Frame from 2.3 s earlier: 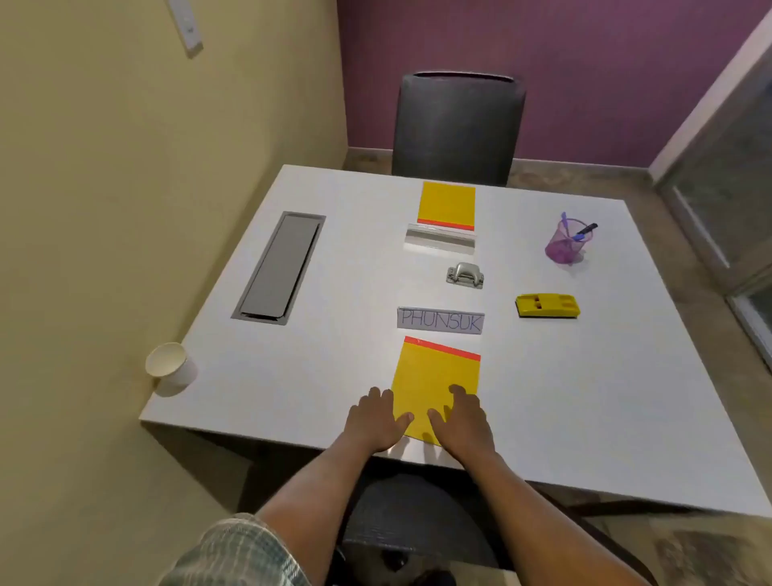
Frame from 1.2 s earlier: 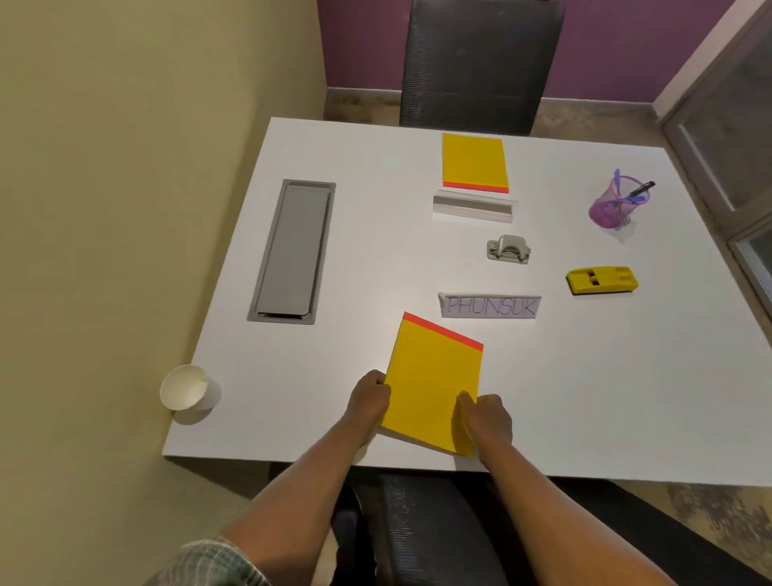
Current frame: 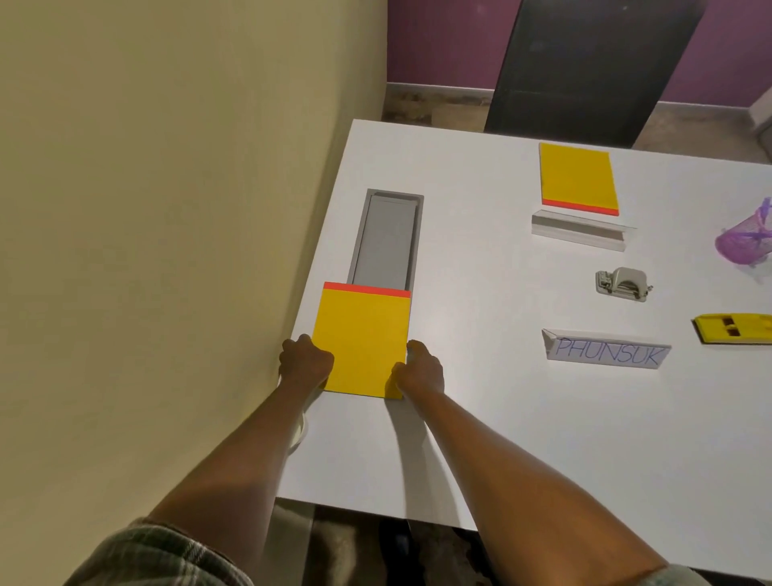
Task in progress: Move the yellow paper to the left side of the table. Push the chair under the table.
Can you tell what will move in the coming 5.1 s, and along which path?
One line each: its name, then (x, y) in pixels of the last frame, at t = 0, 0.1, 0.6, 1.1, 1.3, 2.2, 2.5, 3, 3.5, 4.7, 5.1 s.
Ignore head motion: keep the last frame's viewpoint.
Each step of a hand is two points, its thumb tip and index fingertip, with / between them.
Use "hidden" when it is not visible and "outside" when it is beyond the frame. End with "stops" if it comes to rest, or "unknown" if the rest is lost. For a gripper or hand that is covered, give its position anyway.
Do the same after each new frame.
left hand: (321, 358)/(308, 346) (326, 354)/(307, 343) (444, 355)/(421, 335) outside outside outside outside outside outside outside outside
right hand: (405, 367)/(406, 355) (404, 365)/(413, 353) (502, 377)/(518, 360) outside outside outside outside outside outside outside outside

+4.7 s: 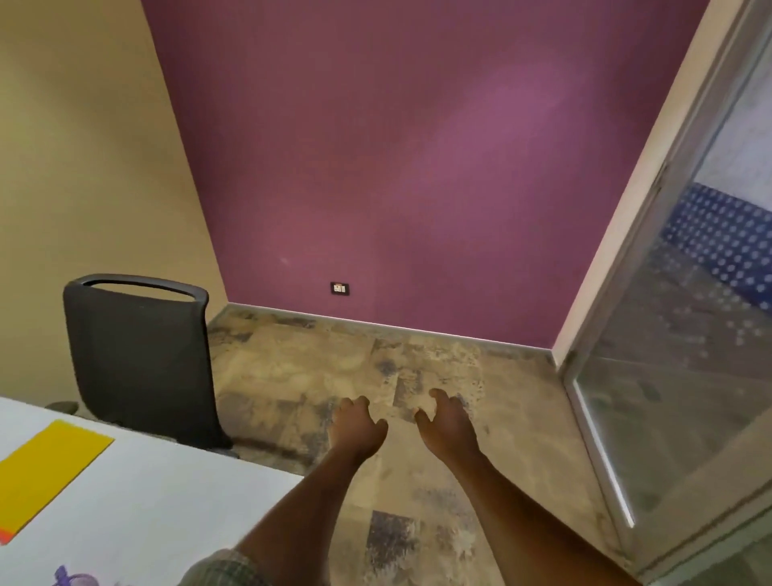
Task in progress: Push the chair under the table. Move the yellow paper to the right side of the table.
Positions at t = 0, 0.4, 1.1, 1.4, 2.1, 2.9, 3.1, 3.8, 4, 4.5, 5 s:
left hand: (383, 421)/(365, 406) (365, 351)/(345, 345) (266, 262)/(251, 267) (224, 254)/(210, 259) (150, 246)/(132, 254) (27, 293)/(8, 311) (13, 317)/outside (48, 370)/(50, 395) (59, 388)/(65, 413) (76, 421)/(93, 441) (79, 434)/(98, 444)
right hand: (416, 410)/(431, 392) (386, 339)/(393, 327) (269, 256)/(274, 248) (226, 250)/(229, 245) (159, 235)/(150, 232) (29, 269)/(8, 270) (11, 284)/outside (18, 339)/outside (28, 360)/(3, 379) (34, 400)/(12, 423) (11, 427)/outside

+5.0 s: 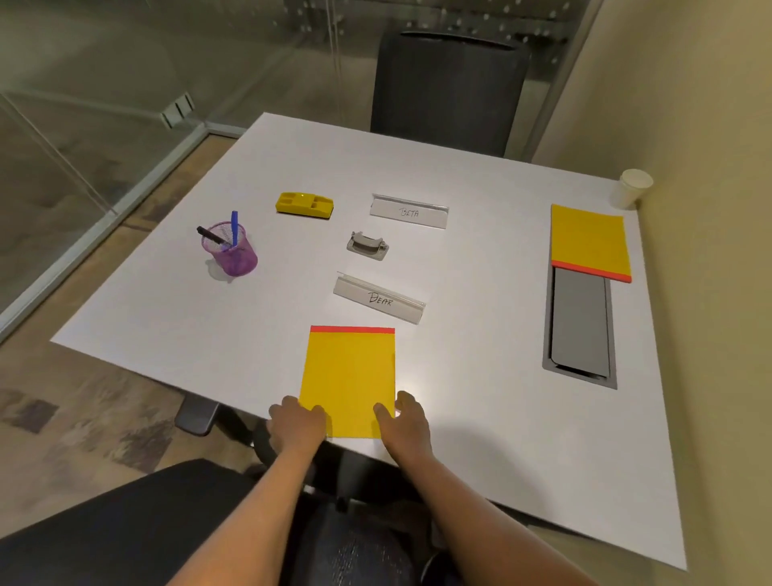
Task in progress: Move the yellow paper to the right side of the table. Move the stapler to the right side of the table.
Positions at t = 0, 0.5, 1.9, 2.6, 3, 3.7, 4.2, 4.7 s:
yellow notepad with red strip: (350, 381) (388, 397) (606, 418) (597, 402) stops
small grey metal stapler / hole punch: (368, 244) (368, 244) (368, 244) (368, 244) (363, 244) (409, 258) (492, 309) (605, 336)
left hand: (314, 409)/(296, 404) (347, 415)/(350, 408) (464, 401)/(453, 393) (360, 372)/(336, 341) (359, 370)/(334, 341) (359, 372)/(334, 341) (365, 374)/(350, 352) (480, 379)/(465, 351)
right hand: (379, 404)/(397, 394) (445, 412)/(442, 409) (588, 423)/(624, 410) (393, 289)/(402, 270) (371, 254)/(375, 242) (425, 258)/(416, 262) (510, 310)/(496, 308) (615, 339)/(610, 339)

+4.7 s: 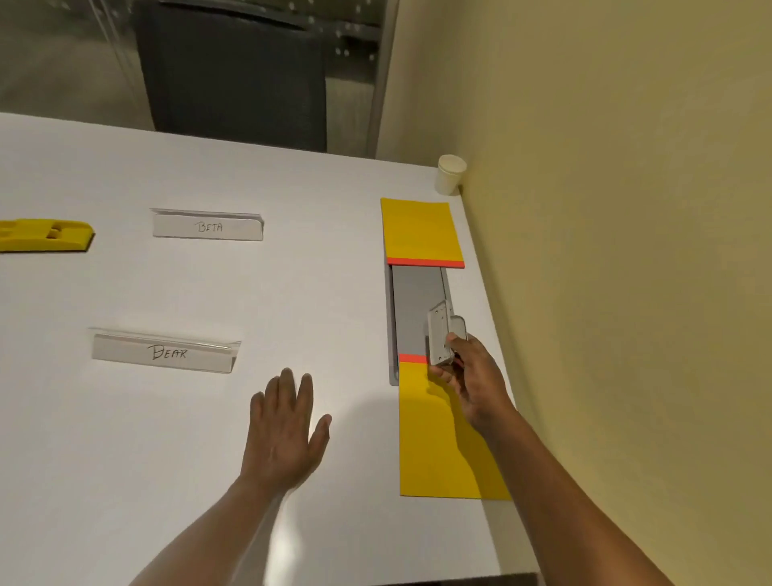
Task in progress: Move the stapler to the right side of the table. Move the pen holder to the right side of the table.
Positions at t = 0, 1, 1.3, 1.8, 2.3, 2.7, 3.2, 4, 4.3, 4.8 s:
small grey metal stapler / hole punch: (444, 333) (480, 326) (480, 327) stops
purple mesh pen holder with pens: outside outside outside outside outside outside outside (11, 275) (196, 257) (385, 281)
left hand: (321, 422)/(302, 389) (323, 418)/(303, 383) (324, 417)/(304, 382) (307, 441)/(293, 402) (91, 476)/(65, 436) (57, 485)/(23, 441) (50, 484)/(23, 439) (54, 487)/(26, 446) (162, 468)/(155, 423) (337, 442)/(322, 396)
right hand: (451, 337)/(449, 336) (470, 337)/(493, 316) (464, 335)/(496, 318) (386, 351)/(416, 322) (185, 377)/(214, 330) (8, 377)/(43, 325) outside outside/(20, 277) (195, 274)/(209, 268) (391, 293)/(400, 289)

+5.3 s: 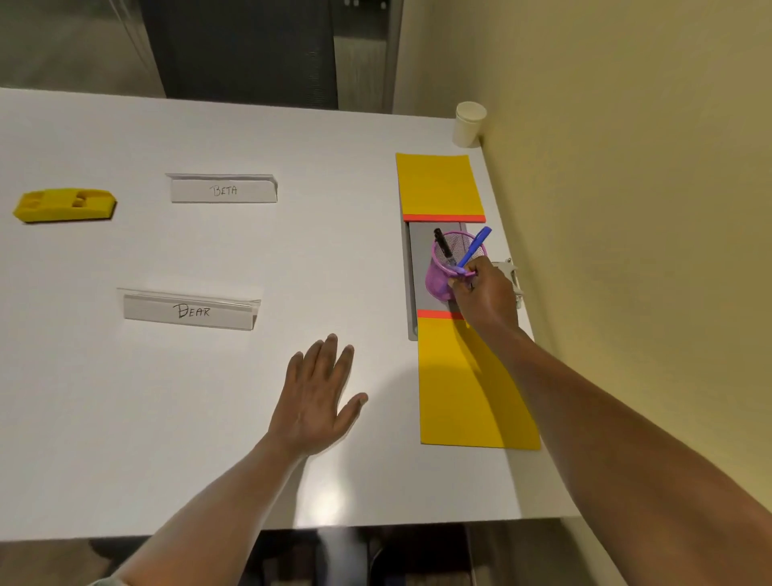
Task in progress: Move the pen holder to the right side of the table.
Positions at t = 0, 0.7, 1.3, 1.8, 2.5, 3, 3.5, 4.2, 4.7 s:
left hand: (358, 393)/(343, 352) (337, 397)/(319, 351) outside unknown
right hand: (452, 278)/(462, 270) (444, 318)/(478, 279) (164, 407)/(227, 330) outside unknown

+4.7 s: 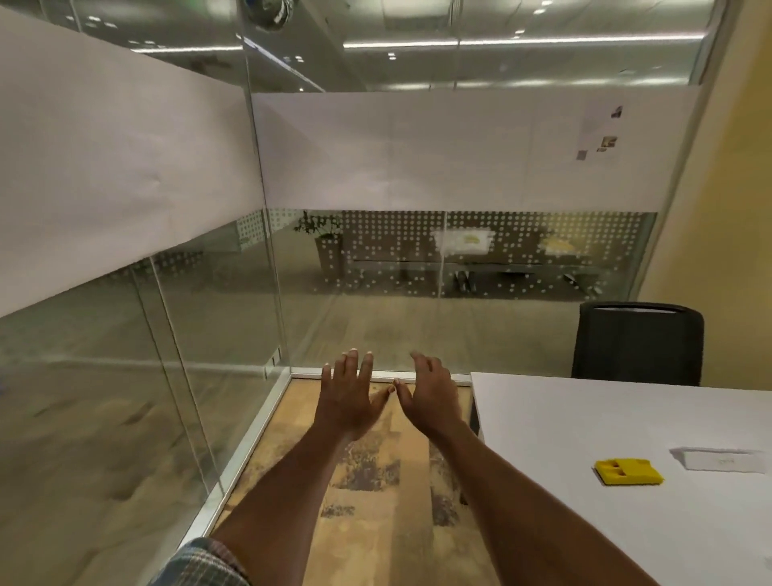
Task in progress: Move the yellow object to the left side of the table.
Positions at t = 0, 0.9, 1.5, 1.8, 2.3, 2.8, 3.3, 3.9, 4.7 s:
left hand: (388, 383)/(366, 351) (426, 288)/(418, 272) (467, 274)/(463, 262) (483, 261)/(482, 250) (523, 262)/(527, 254) (579, 259)/(584, 253) (641, 266)/(654, 262) (698, 307)/(729, 309) (669, 378)/(681, 402)
right hand: (396, 379)/(412, 355) (431, 285)/(445, 274) (475, 272)/(488, 268) (490, 259)/(504, 254) (530, 258)/(546, 255) (584, 257)/(601, 256) (643, 265)/(664, 265) (696, 310)/(717, 315) (650, 395)/(650, 408)

